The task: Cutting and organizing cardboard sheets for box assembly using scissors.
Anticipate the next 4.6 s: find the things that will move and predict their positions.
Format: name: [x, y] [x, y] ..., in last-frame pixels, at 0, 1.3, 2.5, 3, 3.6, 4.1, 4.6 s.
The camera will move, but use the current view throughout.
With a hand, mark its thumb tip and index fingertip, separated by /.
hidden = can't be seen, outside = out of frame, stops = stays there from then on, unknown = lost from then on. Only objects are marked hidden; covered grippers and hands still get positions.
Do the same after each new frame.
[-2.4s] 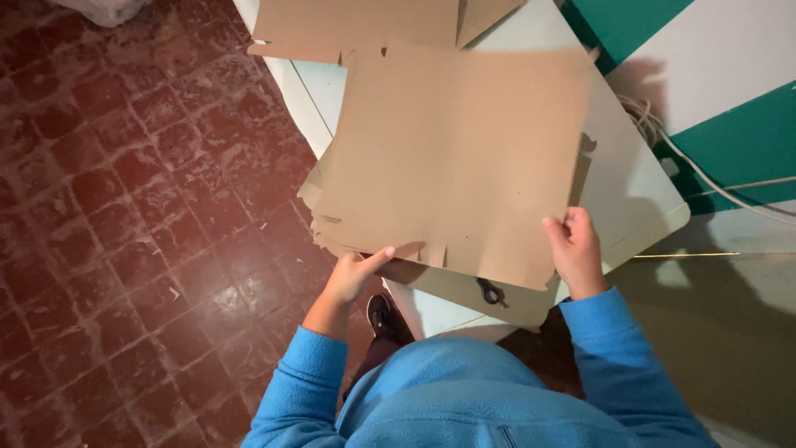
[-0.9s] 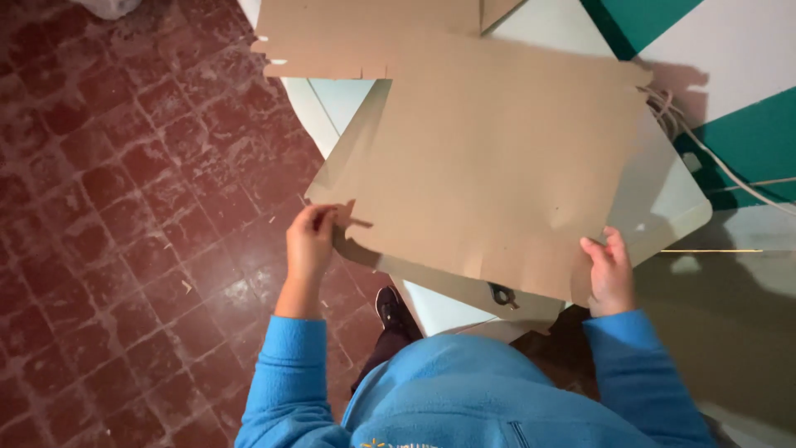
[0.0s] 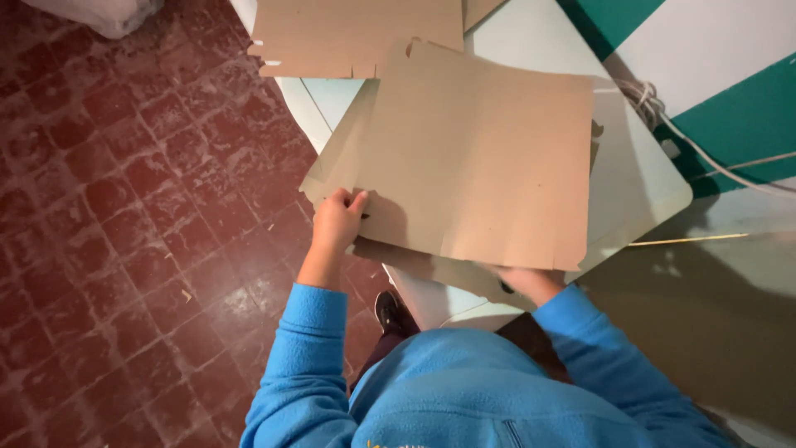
black-handled scissors: [506, 286] [624, 269] [557, 191] [549, 184] [579, 187] [599, 154] [459, 236]
brown cardboard sheet with dark specks: [479, 159] [493, 161] [434, 75] [438, 73] [433, 76] [388, 74] [385, 76]
left hand: [364, 195]/[352, 204] [400, 210]/[404, 170] [329, 180]/[320, 165] [333, 179]/[323, 162] [355, 229]/[364, 198] [394, 192]/[403, 208] [394, 184]/[404, 195]
right hand: [480, 259]/[495, 228] [631, 216]/[608, 229] [536, 167]/[538, 151] [528, 175]/[532, 168] [556, 160]/[555, 153] [571, 137]/[575, 143] [459, 231]/[466, 219]

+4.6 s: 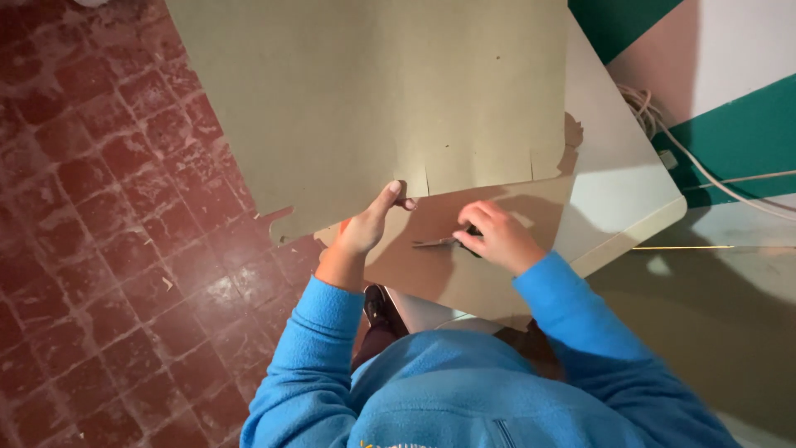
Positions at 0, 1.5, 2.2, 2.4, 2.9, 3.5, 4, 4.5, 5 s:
black-handled scissors: [458, 240] [476, 266] [475, 242] [475, 242] [475, 246] [484, 241] [485, 242] [493, 245] [471, 264]
brown cardboard sheet with dark specks: [392, 75] [408, 72] [428, 83] [426, 83] [433, 85] [447, 94] [455, 95] [459, 101] [435, 83]
left hand: [395, 184]/[405, 196] [415, 190]/[428, 204] [428, 207]/[449, 219] [428, 206]/[447, 220] [429, 209]/[451, 223] [439, 217]/[452, 236] [441, 219]/[460, 240] [447, 222]/[468, 248] [423, 203]/[442, 226]
right hand: [458, 234]/[465, 223] [483, 302]/[458, 279] [472, 284]/[465, 272] [469, 279]/[474, 272] [468, 280]/[474, 275] [471, 276]/[475, 266] [470, 279]/[477, 266] [480, 276]/[475, 254] [464, 311]/[458, 279]

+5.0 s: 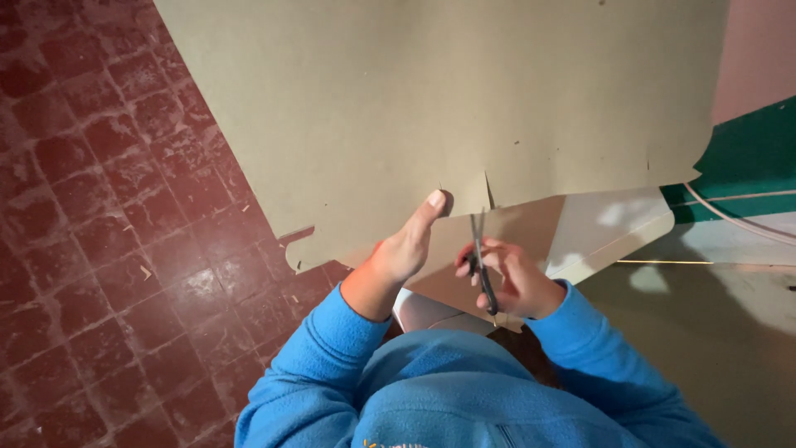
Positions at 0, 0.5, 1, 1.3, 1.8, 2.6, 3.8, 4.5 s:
black-handled scissors: [480, 261] [458, 254] [462, 249] [469, 253] [469, 253] [474, 263] [502, 276] [502, 276]
brown cardboard sheet with dark specks: [460, 75] [460, 80] [455, 80] [459, 92] [464, 92] [440, 86] [441, 124] [502, 99]
brown notched cardboard sheet: hidden hidden hidden hidden hidden hidden [308, 164] [302, 132]
left hand: [437, 196]/[453, 221] [450, 203]/[485, 238] [451, 206]/[483, 235] [452, 207]/[479, 229] [457, 208]/[483, 234] [422, 194]/[428, 210] [391, 246]/[398, 237] [328, 245]/[336, 250]
right hand: [472, 307]/[464, 276] [464, 296]/[457, 284] [463, 292]/[466, 282] [467, 295]/[473, 285] [465, 289]/[471, 286] [478, 292]/[497, 275] [549, 189]/[555, 174] [603, 198]/[609, 183]

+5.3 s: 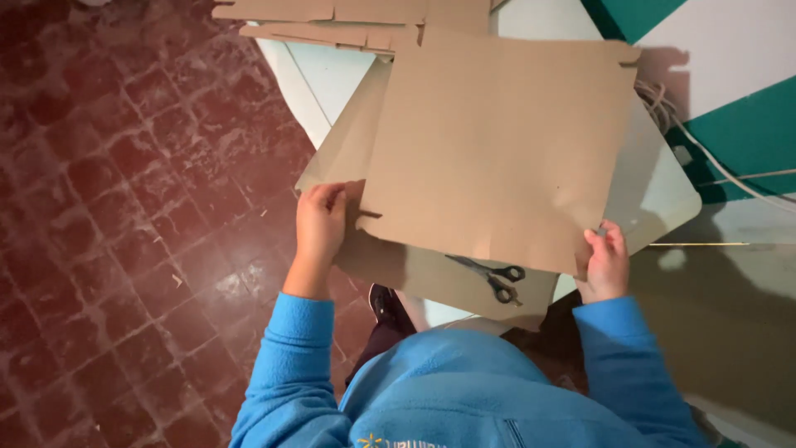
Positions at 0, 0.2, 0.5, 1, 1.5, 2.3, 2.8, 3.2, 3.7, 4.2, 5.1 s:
black-handled scissors: [489, 274] [489, 274] [489, 274] [539, 248] [583, 227] [569, 222] [564, 212] [603, 199] [607, 191] [474, 235] [474, 268]
brown cardboard sheet with dark specks: [500, 152] [485, 170] [462, 178] [465, 177] [446, 181] [455, 101] [451, 83] [436, 91] [406, 90] [388, 76] [397, 83]
brown notched cardboard sheet: [429, 268] [429, 268] [429, 268] [429, 268] [460, 306] hidden hidden hidden hidden hidden hidden
left hand: [342, 192]/[342, 185] [346, 192]/[348, 191] [362, 195]/[346, 198] [364, 194]/[358, 194] [348, 213]/[347, 185] [327, 168]/[319, 145] [336, 190]/[328, 173] [346, 255]/[347, 203] [414, 204]/[419, 219] [406, 194]/[414, 209] [417, 189]/[430, 209]
right hand: [589, 233]/[596, 221] [581, 245]/[585, 234] [558, 249]/[548, 232] [514, 234]/[524, 206] [554, 218]/[558, 221] [557, 192]/[556, 191] [547, 188]/[550, 188] [572, 168]/[579, 172] [612, 138]/[592, 140] [469, 234]/[481, 212] [489, 272]/[494, 259]

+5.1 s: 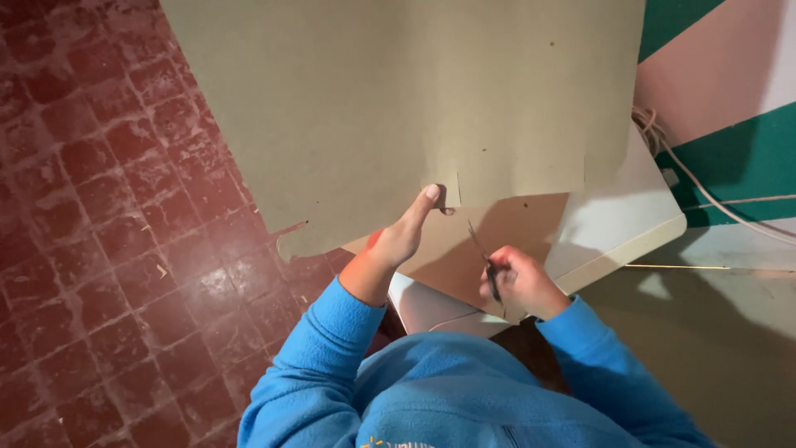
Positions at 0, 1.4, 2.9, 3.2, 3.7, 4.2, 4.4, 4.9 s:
black-handled scissors: [488, 266] [480, 245] [487, 243] [495, 241] [480, 259] [513, 234] [485, 215] [484, 234]
brown cardboard sheet with dark specks: [423, 81] [438, 86] [463, 96] [475, 102] [436, 83] [403, 99] [397, 130] [400, 142]
left hand: [431, 186]/[441, 208] [444, 202]/[462, 218] [458, 211]/[467, 235] [464, 216]/[473, 243] [437, 195]/[454, 215] [418, 205]/[431, 217] [418, 218]/[430, 222] [385, 230]/[396, 232]
right hand: [490, 278]/[496, 265] [470, 278]/[476, 272] [472, 274]/[480, 263] [479, 273]/[479, 254] [473, 299]/[474, 264] [493, 268]/[474, 212] [470, 233]/[469, 214] [468, 253]/[468, 251]

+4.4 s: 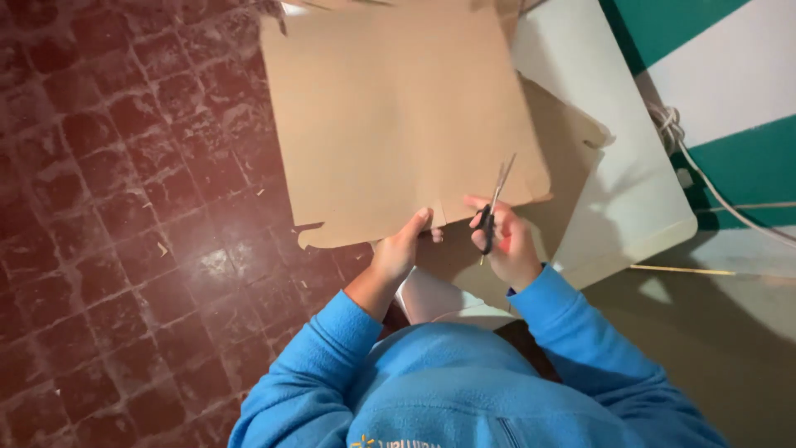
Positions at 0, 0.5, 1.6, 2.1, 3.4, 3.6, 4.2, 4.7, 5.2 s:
black-handled scissors: [491, 212] [489, 230] [461, 255] [463, 255] [474, 253] [473, 253] [481, 251] [478, 251] [475, 267]
brown cardboard sheet with dark specks: [404, 122] [406, 135] [464, 88] [471, 88] [497, 95] [498, 96] [509, 102] [501, 96] [437, 84]
left hand: [422, 212]/[434, 217] [388, 223]/[399, 226] [426, 201]/[441, 228] [429, 202]/[440, 232] [443, 210]/[455, 238] [443, 211]/[457, 237] [452, 215]/[460, 242] [445, 209]/[455, 236] [397, 191]/[401, 214]
right hand: [475, 229]/[475, 210] [473, 249]/[472, 247] [456, 288]/[449, 276] [457, 294]/[457, 283] [460, 287]/[474, 278] [458, 283]/[468, 274] [468, 288]/[473, 272] [468, 288]/[465, 269] [484, 291]/[499, 268]

